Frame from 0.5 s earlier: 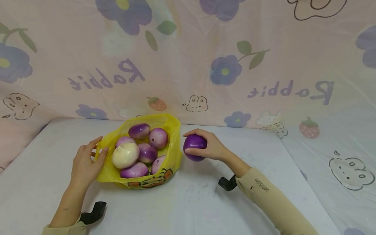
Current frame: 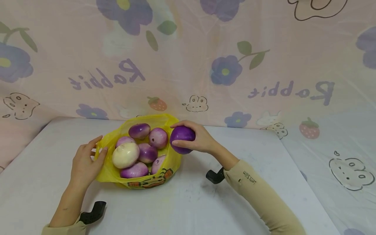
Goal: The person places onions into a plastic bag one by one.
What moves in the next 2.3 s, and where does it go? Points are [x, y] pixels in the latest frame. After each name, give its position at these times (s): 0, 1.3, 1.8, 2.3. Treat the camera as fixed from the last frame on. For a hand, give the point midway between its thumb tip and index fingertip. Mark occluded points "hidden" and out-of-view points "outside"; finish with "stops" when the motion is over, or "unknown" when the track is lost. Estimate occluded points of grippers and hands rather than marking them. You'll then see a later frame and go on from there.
dark purple onion: [182, 140] [150, 137] [157, 145] [157, 145]
right hand: [173, 135] [143, 137] [148, 142] [162, 130]

